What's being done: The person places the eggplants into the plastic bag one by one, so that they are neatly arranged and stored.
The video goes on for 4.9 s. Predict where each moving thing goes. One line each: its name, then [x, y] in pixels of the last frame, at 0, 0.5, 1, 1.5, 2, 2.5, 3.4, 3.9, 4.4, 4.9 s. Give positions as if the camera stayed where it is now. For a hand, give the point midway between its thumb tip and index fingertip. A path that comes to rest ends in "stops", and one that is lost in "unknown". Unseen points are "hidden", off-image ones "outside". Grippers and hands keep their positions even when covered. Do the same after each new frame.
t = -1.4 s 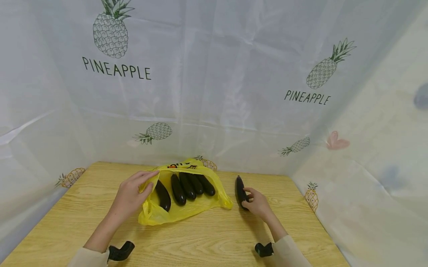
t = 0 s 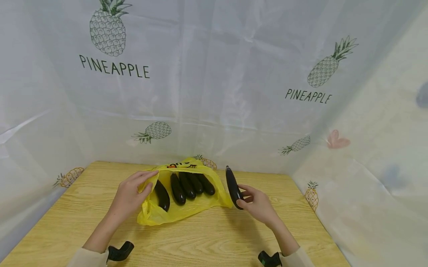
dark purple eggplant: [233, 188] [215, 197] [188, 200] [171, 199] [164, 201] [163, 202] [160, 202] stops
right hand: [238, 196] [221, 206] [193, 209] [173, 206] [167, 210] [165, 210] [161, 212] [162, 212] [161, 209] [162, 208]

